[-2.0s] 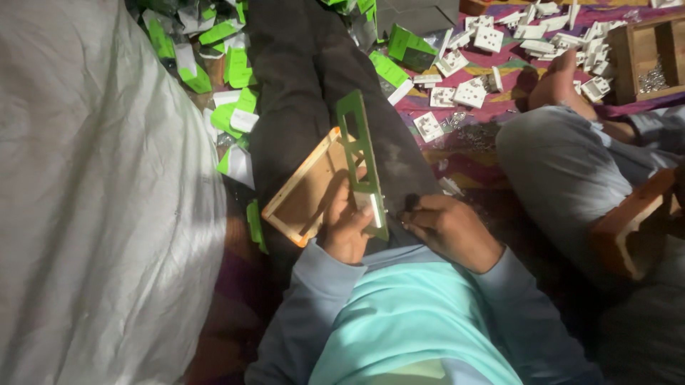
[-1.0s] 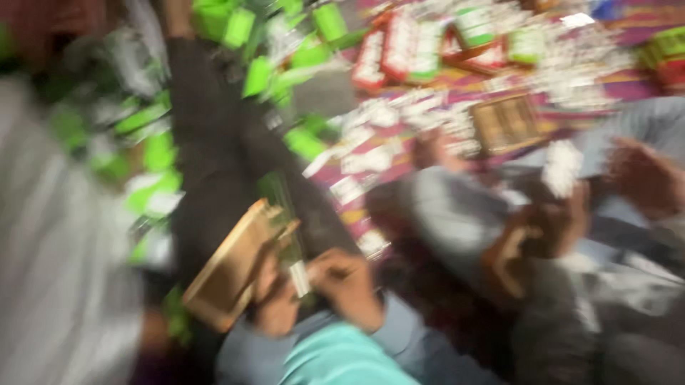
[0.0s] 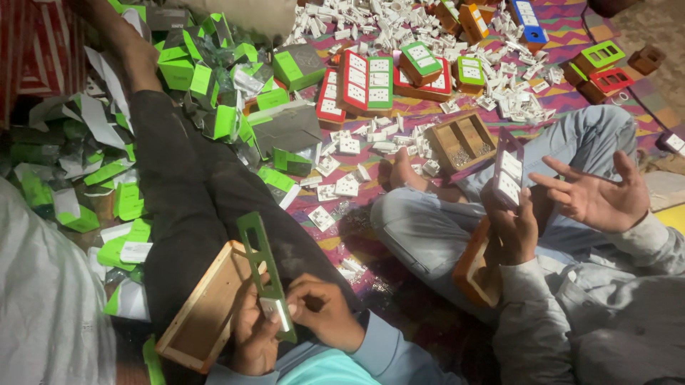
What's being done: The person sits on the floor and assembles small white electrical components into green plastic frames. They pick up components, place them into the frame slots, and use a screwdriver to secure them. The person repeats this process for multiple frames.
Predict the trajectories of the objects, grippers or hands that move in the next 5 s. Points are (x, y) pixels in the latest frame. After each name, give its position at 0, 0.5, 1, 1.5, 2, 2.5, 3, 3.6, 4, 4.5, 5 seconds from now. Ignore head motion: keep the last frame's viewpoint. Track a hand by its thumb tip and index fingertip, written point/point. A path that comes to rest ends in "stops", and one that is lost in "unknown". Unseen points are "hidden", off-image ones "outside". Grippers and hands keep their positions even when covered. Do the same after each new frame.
green plastic switch plate with socket: (267, 278) (262, 275) (252, 273) (209, 306) (208, 302) (181, 325) outside (182, 350) (224, 337) (245, 293) (272, 255)
left hand: (275, 315)/(267, 274) (275, 312)/(266, 272) (264, 316)/(256, 279) (239, 349)/(218, 299) (236, 346)/(215, 297) (186, 360)/(200, 335) outside (222, 354)/(186, 331) (92, 21)/(59, 1) outside outside
right hand: (288, 309)/(286, 304) (284, 301)/(278, 299) (332, 285)/(328, 280) (305, 330)/(280, 310) (302, 296)/(292, 283) (318, 326)/(305, 283) (334, 219)/(334, 205) (344, 227)/(347, 219) (327, 213)/(332, 208) (335, 199)/(336, 197) (505, 195)/(475, 185)

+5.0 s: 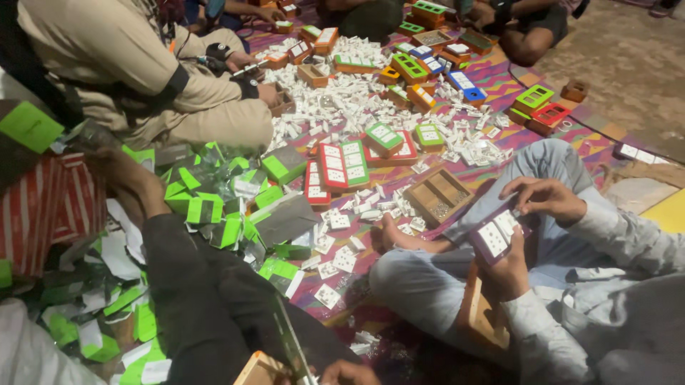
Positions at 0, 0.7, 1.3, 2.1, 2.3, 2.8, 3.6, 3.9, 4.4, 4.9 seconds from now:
green plastic switch plate with socket: (291, 344) (300, 350) (306, 349) (308, 350) (310, 351) (309, 353) (309, 355) stops
left hand: (86, 135)/(62, 137) (73, 148)/(62, 148) (73, 152)/(57, 153) outside/(305, 353) outside/(308, 353) outside/(309, 354) outside/(309, 355) outside/(309, 356) outside/(313, 356) outside/(311, 361)
right hand: (491, 234)/(462, 231) (332, 383)/outside (335, 373)/(331, 375) (336, 380)/(333, 381) (334, 384)/(332, 384) outside/(329, 383) outside outside/(325, 384) outside (327, 379)/(319, 378)

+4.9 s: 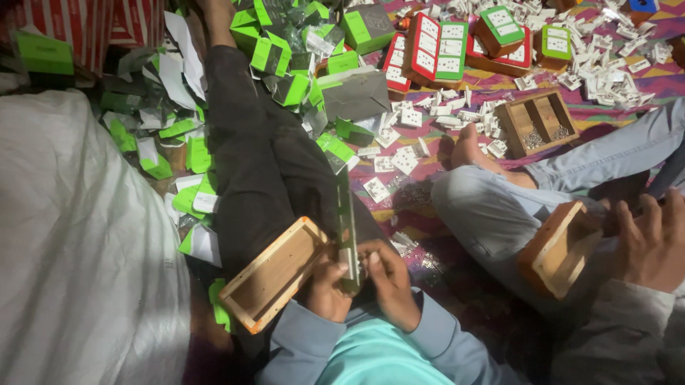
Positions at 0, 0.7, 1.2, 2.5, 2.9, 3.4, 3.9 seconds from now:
green plastic switch plate with socket: (348, 231) (355, 234) (352, 232) (351, 232) (378, 240) (396, 245) (336, 237)
left hand: (340, 262)/(351, 239) (350, 270)/(355, 238) (353, 266)/(354, 233) (354, 268)/(352, 237) (394, 292)/(365, 246) (385, 283)/(361, 234) (369, 279)/(321, 236)
right hand: (367, 258)/(358, 255) (371, 256)/(363, 260) (367, 255)/(360, 254) (373, 256)/(364, 253) (395, 280)/(390, 268) (571, 194)/(581, 178) (371, 194)/(373, 174)

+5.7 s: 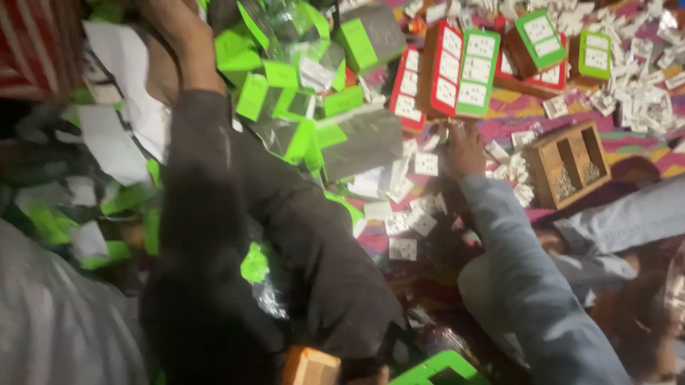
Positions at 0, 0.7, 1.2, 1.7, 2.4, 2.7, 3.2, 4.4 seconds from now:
green plastic switch plate with socket: hidden hidden (436, 339) outside (416, 351) (417, 354) (425, 361) (415, 360)
small white switch module: hidden hidden hidden hidden hidden (489, 368) (451, 370) (400, 383)
right hand: (438, 141)/(447, 107) (413, 138)/(427, 111) (412, 146)/(420, 132) (380, 234)/(368, 214) (446, 227)/(446, 214) (512, 378)/(501, 337) (437, 382)/(441, 354) (444, 355)/(443, 336)

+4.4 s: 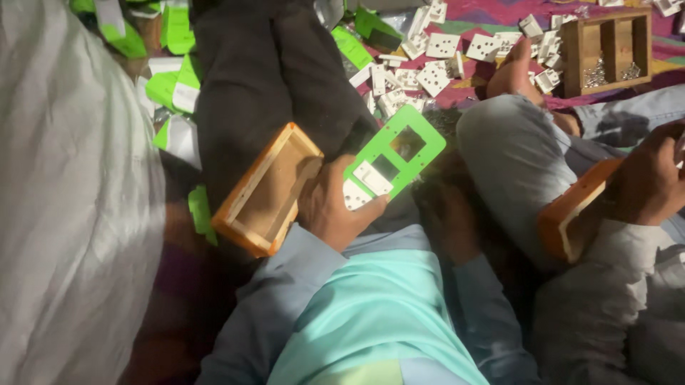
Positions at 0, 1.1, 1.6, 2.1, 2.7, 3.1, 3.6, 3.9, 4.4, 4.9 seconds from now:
green plastic switch plate with socket: (392, 158) (396, 161) (399, 160) (394, 155) (327, 141) (298, 136) (384, 195) (382, 186) (375, 172) (376, 171)
orange-edged wooden box: (270, 189) (270, 189) (270, 189) (270, 189) (236, 165) (226, 150) stops
small white switch module: (372, 179) (377, 181) (380, 181) (376, 178) (309, 164) (276, 156) (364, 207) (363, 200) (358, 188) (359, 191)
left hand: (385, 198)/(354, 158) (387, 201)/(360, 160) (388, 202)/(368, 174) (386, 195)/(360, 175) (319, 184)/(288, 160) (294, 174)/(278, 164) (368, 226)/(353, 198) (367, 217)/(350, 191) (364, 206)/(341, 182) (361, 209)/(344, 187)
right hand: (422, 197)/(426, 183) (405, 147)/(404, 131) (410, 140)/(413, 127) (403, 131)/(408, 124) (420, 122)/(427, 122) (408, 126)/(419, 131) (432, 111)/(436, 112) (429, 111)/(432, 112) (446, 145)/(447, 141) (369, 185)/(371, 176)

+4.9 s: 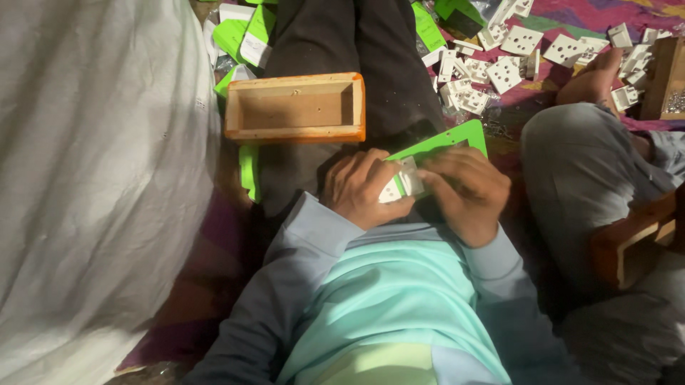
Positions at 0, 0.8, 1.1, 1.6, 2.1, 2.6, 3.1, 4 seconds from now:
green plastic switch plate with socket: (433, 158) (428, 159) (420, 166) (427, 175) (424, 175) (451, 145) (431, 139) (439, 140)
small white switch module: (411, 176) (414, 181) (415, 183) (414, 189) (414, 183) (428, 160) (424, 155) (430, 157)
left hand: (408, 195)/(398, 169) (411, 201)/(401, 171) (412, 199)/(401, 172) (412, 197)/(406, 172) (405, 212)/(413, 160) (421, 194)/(422, 152) (397, 153)/(439, 153) (408, 158)/(438, 160)
right hand: (426, 172)/(431, 162) (420, 174)/(423, 164) (413, 170)/(426, 146) (415, 173)/(429, 149) (483, 176)/(488, 173) (467, 199)/(473, 193) (462, 191)/(467, 197) (448, 168)/(446, 170)

